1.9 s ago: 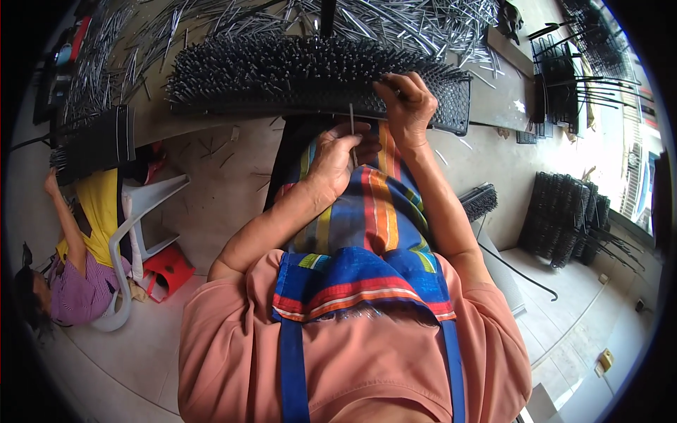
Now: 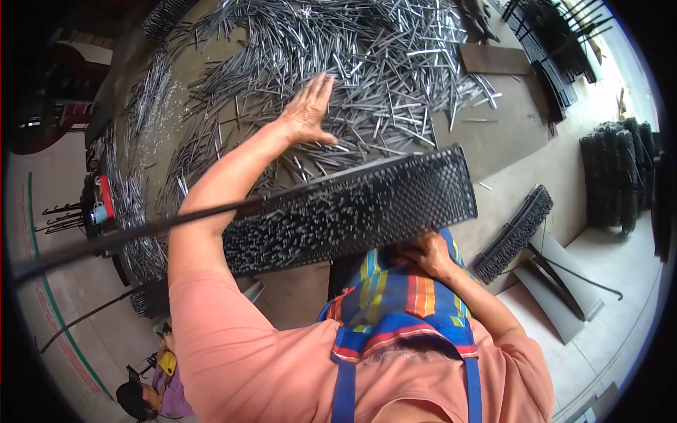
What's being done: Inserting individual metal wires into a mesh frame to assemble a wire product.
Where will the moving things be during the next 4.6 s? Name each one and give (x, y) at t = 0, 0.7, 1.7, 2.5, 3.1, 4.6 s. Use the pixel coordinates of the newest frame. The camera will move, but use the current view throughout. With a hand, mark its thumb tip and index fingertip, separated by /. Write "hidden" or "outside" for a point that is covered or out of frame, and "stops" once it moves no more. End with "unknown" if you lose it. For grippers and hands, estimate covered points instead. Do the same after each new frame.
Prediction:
bundle of short metal wires: hidden (330, 108) (244, 63) (269, 91) (218, 98) (362, 272)
left hand: (328, 139)/(327, 75) (323, 124)/(321, 102) (255, 50)/(243, 53) (285, 80)/(279, 72) (229, 80)/(226, 82) (381, 278)/(379, 262)
right hand: (408, 252)/(407, 246) (408, 244)/(405, 232) (284, 47)/(276, 66) (327, 40)/(313, 56) (285, 87)/(294, 85) (378, 261)/(379, 261)

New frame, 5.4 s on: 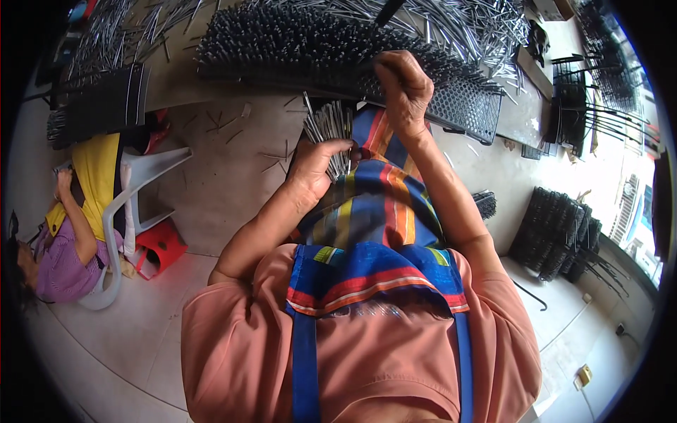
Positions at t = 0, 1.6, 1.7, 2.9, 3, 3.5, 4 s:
bundle of short metal wires: (331, 135) (333, 124) (333, 124) (337, 125) (339, 124) (339, 117) (338, 137)
left hand: (349, 141)/(351, 135) (352, 130)/(351, 121) (352, 130)/(351, 121) (359, 136)/(355, 123) (359, 136)/(356, 123) (355, 128)/(357, 120) (355, 150)/(355, 141)
right hand: (382, 68)/(379, 61) (372, 70)/(372, 63) (372, 69)/(373, 62) (389, 72)/(392, 65) (386, 71)/(389, 64) (391, 77)/(393, 71) (369, 67)/(366, 56)

